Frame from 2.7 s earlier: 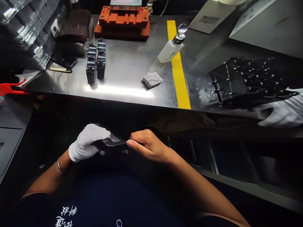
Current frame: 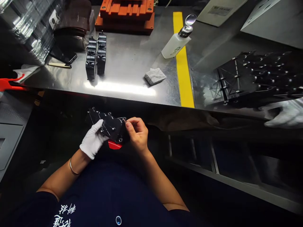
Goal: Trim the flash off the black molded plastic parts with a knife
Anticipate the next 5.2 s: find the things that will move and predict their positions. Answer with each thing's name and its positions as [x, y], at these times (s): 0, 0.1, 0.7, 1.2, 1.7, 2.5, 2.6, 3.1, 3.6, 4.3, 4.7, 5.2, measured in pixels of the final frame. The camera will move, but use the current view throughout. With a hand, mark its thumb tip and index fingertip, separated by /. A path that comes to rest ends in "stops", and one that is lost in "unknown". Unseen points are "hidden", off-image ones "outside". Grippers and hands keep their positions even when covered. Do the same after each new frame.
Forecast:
black molded plastic part: [108, 125] [109, 125] [106, 127] [103, 130] [106, 130] [112, 135] [118, 119] [105, 124] [95, 119] [103, 125] [106, 128] [110, 132]
slim trimming knife: [126, 121] [127, 122] [127, 127] [125, 147] [129, 140] [152, 127] [152, 128] [135, 128] [137, 129] [125, 130] [127, 122] [142, 123]
left hand: [102, 121]/[106, 118] [102, 121]/[106, 118] [101, 123]/[105, 121] [103, 137]/[106, 120] [105, 129]/[109, 125] unknown
right hand: [127, 123]/[125, 123] [127, 123]/[127, 125] [130, 129]/[130, 130] [126, 155]/[125, 151] [125, 149]/[131, 144] [135, 133]/[134, 119] [137, 126]/[138, 115] [125, 126]/[125, 130] [126, 124]/[128, 129] [118, 136]/[126, 135] [127, 123]/[126, 127] [127, 131]/[132, 135]

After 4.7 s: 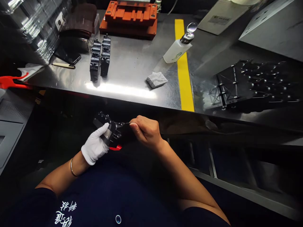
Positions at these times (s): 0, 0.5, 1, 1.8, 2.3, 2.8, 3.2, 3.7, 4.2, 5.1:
black molded plastic part: [108, 129] [112, 132] [104, 123] [107, 125] [106, 125] [110, 136] [100, 121] [91, 119] [96, 122] [105, 127]
slim trimming knife: [129, 123] [144, 125] [127, 118] [126, 129] [126, 127] [139, 113] [124, 130] [123, 131] [126, 125] [145, 134]
left hand: [107, 126]/[113, 123] [109, 128]/[114, 126] [103, 123]/[109, 118] [103, 124]/[108, 117] [104, 125]/[112, 119] [109, 132]/[110, 129] [105, 123]/[105, 116] [109, 128]/[102, 115] [109, 125]/[107, 125] [112, 129]/[113, 127]
right hand: [129, 125]/[128, 128] [130, 132]/[133, 137] [129, 119]/[123, 124] [129, 130]/[124, 131] [127, 129]/[122, 130] [137, 117]/[130, 118] [126, 131]/[120, 135] [124, 130]/[123, 140] [129, 126]/[126, 126] [127, 142]/[131, 145]

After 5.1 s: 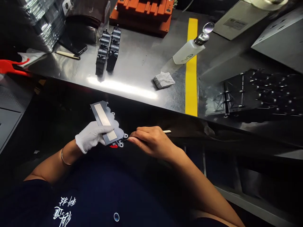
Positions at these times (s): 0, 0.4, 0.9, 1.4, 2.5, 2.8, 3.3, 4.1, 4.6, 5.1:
black molded plastic part: [107, 124] [107, 124] [104, 119] [123, 125] [115, 144] [115, 144] [116, 143] [114, 146] [114, 140] [113, 140]
slim trimming knife: [149, 134] [150, 132] [154, 139] [144, 133] hidden hidden hidden [125, 144] [125, 136] [126, 137]
left hand: [115, 125]/[116, 124] [116, 126]/[116, 124] [109, 122]/[112, 122] [113, 125]/[114, 125] [117, 130]/[115, 135] [117, 131]/[115, 136] [117, 132]/[115, 136] [119, 130]/[114, 135] [116, 126]/[112, 130] [117, 125]/[112, 131]
right hand: [129, 140]/[132, 144] [127, 138]/[133, 142] [127, 151]/[133, 152] [125, 134]/[128, 119] [127, 141]/[118, 133] [127, 141]/[118, 134] [129, 134]/[123, 134] [126, 142]/[128, 151] [127, 136]/[125, 143] [129, 136]/[128, 144]

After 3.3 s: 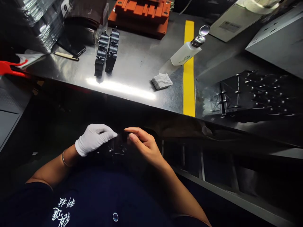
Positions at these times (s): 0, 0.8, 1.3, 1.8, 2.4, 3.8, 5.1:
black molded plastic part: [116, 144] [114, 147] [113, 142] [113, 142] [114, 148] [114, 134] [114, 135]
slim trimming knife: hidden [124, 145] [125, 137] [125, 138] [128, 149] [130, 135] [125, 134]
left hand: [116, 133]/[115, 137] [118, 132]/[113, 136] [115, 127]/[112, 132] [117, 127]/[112, 132] [120, 133]/[115, 136] [114, 117]/[110, 126] [114, 116]/[109, 126]
right hand: [129, 135]/[123, 135] [126, 143]/[127, 152] [127, 137]/[125, 144] [128, 137]/[127, 145] [133, 151]/[137, 161] [132, 138]/[132, 146] [129, 136]/[129, 145]

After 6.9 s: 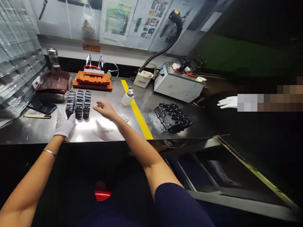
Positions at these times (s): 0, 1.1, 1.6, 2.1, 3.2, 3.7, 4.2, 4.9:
slim trimming knife: hidden [150, 132] hidden hidden hidden [135, 138] [139, 97] hidden
folded gray wiping cloth: [124, 118] [122, 119] [127, 101] [134, 92] [102, 141] [110, 130] [120, 121] [120, 121]
left hand: [75, 116]/[61, 108] [96, 153]/[108, 155] [92, 150]/[108, 156] [93, 150]/[108, 157] [92, 149]/[103, 151] [90, 150]/[103, 152] [91, 151]/[104, 155] [92, 151]/[106, 155]
right hand: [97, 106]/[100, 103] [121, 125]/[125, 116] [126, 103]/[128, 99] [131, 96]/[136, 91] [105, 144]/[102, 132] [111, 135]/[110, 125] [131, 100]/[137, 96] [129, 97]/[135, 92]

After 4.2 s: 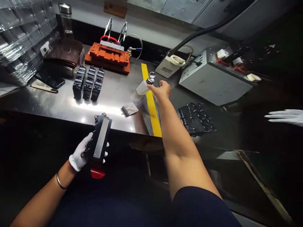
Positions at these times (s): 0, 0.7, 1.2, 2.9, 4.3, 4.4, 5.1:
slim trimming knife: [159, 85] hidden hidden [159, 77] [133, 111] [124, 119] [130, 129]
folded gray wiping cloth: [130, 109] [130, 109] [130, 109] [153, 78] [126, 112] stops
left hand: [93, 134]/[106, 140] [94, 134]/[107, 141] [95, 133]/[108, 140] [97, 129]/[109, 136] [100, 136]/[99, 126] [102, 140]/[97, 127] [102, 140]/[98, 128]
right hand: [148, 87]/[156, 83] [147, 83]/[156, 77] [144, 84]/[157, 78] [150, 83]/[156, 78] [133, 111]/[132, 109] [123, 118]/[123, 120] [115, 121]/[116, 125]

